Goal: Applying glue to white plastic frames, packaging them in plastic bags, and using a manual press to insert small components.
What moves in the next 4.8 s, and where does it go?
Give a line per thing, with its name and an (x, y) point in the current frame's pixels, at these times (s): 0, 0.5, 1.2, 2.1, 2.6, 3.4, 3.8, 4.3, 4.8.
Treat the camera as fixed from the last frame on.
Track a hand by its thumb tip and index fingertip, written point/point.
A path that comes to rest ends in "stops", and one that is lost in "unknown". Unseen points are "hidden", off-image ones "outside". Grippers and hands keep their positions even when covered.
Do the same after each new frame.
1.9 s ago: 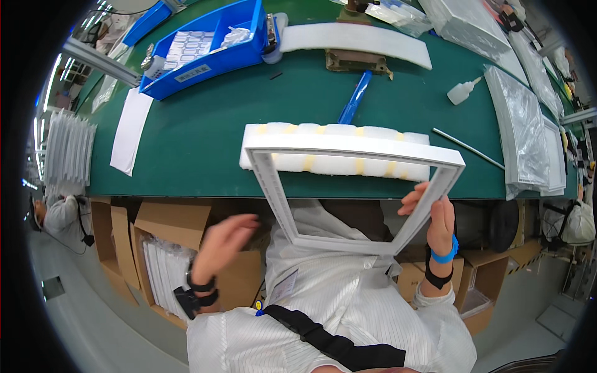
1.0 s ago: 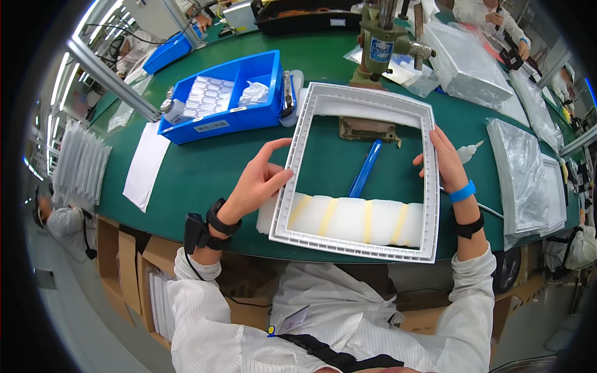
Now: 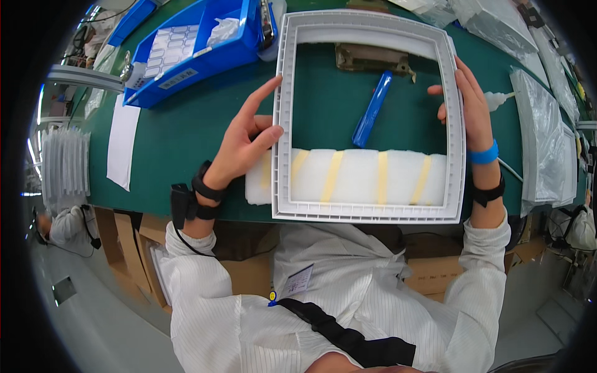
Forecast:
white plastic frame: (369, 119) (373, 124) (370, 118) (375, 115) (373, 120) (371, 120) (374, 113) (385, 113) (375, 112)
white foam pad with yellow tape: (349, 177) (353, 191) stops
left hand: (280, 138)/(275, 85) (267, 191)/(265, 99) (294, 113)/(293, 59) (300, 112)/(307, 71) (294, 115)/(307, 79) (283, 113)/(293, 78) (287, 102)/(300, 71) (299, 96)/(315, 67) (294, 95)/(315, 80)
right hand: (458, 78)/(446, 64) (462, 76)/(450, 61) (459, 81)/(448, 70) (464, 82)/(449, 73) (467, 86)/(450, 79) (460, 86)/(439, 85) (463, 82)/(442, 83) (467, 78)/(443, 80) (462, 77)/(438, 80)

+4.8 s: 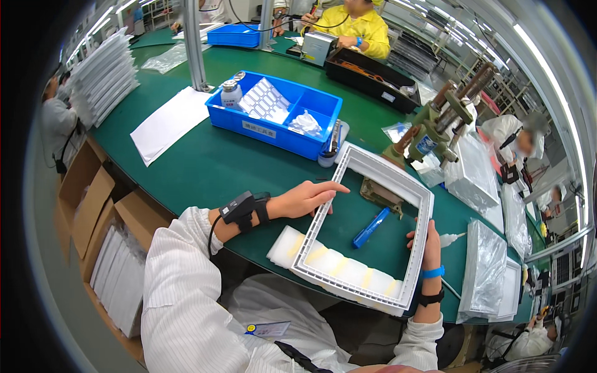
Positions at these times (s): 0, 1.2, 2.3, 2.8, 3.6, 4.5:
blue marker pen: (371, 228) (371, 228) (371, 228) (371, 228) (371, 228) (404, 180)
thin silver metal rod: (451, 289) (451, 289) (451, 289) (451, 289) (453, 254) (432, 197)
left hand: (334, 195)/(347, 193) (329, 196)/(342, 195) (322, 195)/(337, 189) (317, 184)/(329, 170) (345, 182)/(351, 174) (393, 187)/(397, 178)
right hand: (433, 220)/(416, 220) (430, 223)/(412, 229) (415, 236)/(412, 227) (415, 242)/(414, 235) (454, 262)/(455, 256) (440, 208)/(443, 195)

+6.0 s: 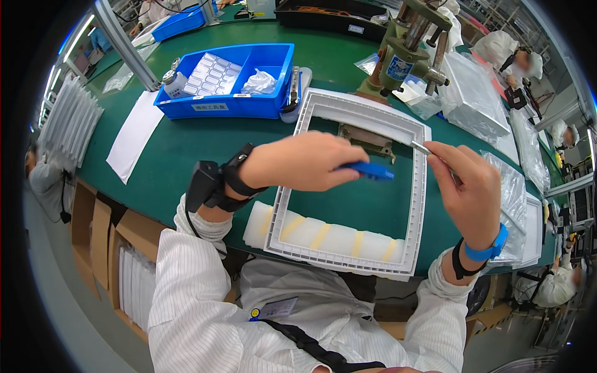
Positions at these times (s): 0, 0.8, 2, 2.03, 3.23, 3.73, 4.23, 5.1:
blue marker pen: (362, 169) (353, 201) stops
thin silver metal rod: (431, 155) (406, 183) hidden hidden hidden (405, 193) (442, 213) (444, 209)
left hand: (353, 176)/(362, 161) (373, 166)/(377, 159) (368, 201)/(377, 199) (369, 200)/(376, 199) (380, 188)/(393, 180) (376, 187)/(396, 167) (378, 182)/(399, 166) (379, 168)/(383, 168)
right hand: (435, 160)/(432, 150) (397, 171)/(391, 161) (387, 203)/(382, 196) (386, 202)/(381, 196) (394, 191)/(391, 187) (390, 189)/(387, 179) (390, 188)/(388, 180) (386, 185)/(384, 178)

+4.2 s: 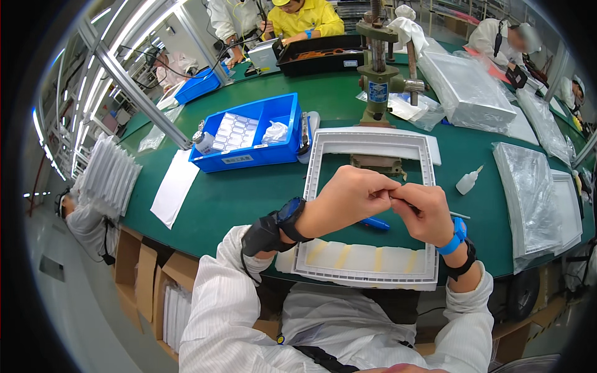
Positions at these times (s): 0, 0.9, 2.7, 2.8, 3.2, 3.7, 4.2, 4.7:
left hand: (383, 199)/(398, 180) (381, 186)/(387, 185) (369, 136)/(370, 134) (368, 136)/(369, 134) (366, 136)/(368, 134) (375, 178)/(388, 167) (376, 192)/(390, 177) (376, 197)/(386, 184)
right hand: (395, 202)/(392, 195) (392, 200)/(388, 194) (392, 194)/(390, 190) (392, 194)/(390, 190) (389, 193)/(388, 189) (392, 189)/(392, 183) (389, 195)/(388, 189) (386, 202)/(385, 194)

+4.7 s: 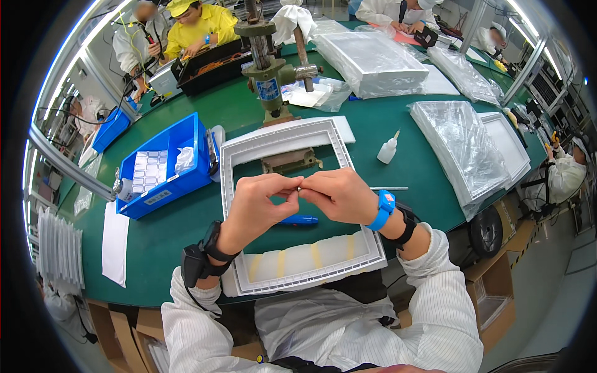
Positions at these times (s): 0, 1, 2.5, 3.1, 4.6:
thin silver metal rod: (378, 187) (375, 187) hidden hidden (322, 176)
left hand: (293, 195)/(300, 179) (297, 194)/(303, 180) (344, 173)/(349, 168) (345, 178)/(352, 177) (310, 181)/(320, 165)
right hand: (306, 196)/(302, 189) (306, 193)/(311, 186) (387, 111)/(377, 105) (401, 105)/(391, 101) (325, 180)/(321, 172)

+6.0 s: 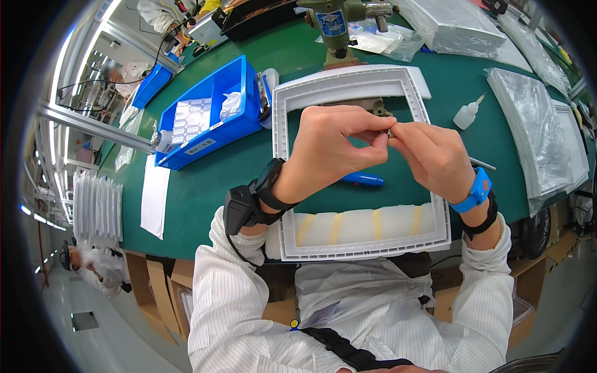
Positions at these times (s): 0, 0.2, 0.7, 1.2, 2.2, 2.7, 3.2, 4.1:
thin silver metal rod: (474, 160) (476, 159) (473, 160) (400, 120) hidden hidden (391, 142) (385, 151)
left hand: (377, 135)/(390, 121) (377, 134)/(390, 120) (376, 139)/(388, 131) (345, 157)/(353, 149) (355, 255)/(361, 250) (354, 253)/(366, 247) (347, 221)/(358, 205) (366, 152)/(377, 137)
right hand: (392, 142)/(397, 133) (392, 142)/(397, 134) (389, 149)/(392, 139) (401, 124)/(399, 114) (400, 117)/(397, 109) (400, 117)/(396, 109) (395, 144)/(385, 137) (385, 154)/(382, 143)

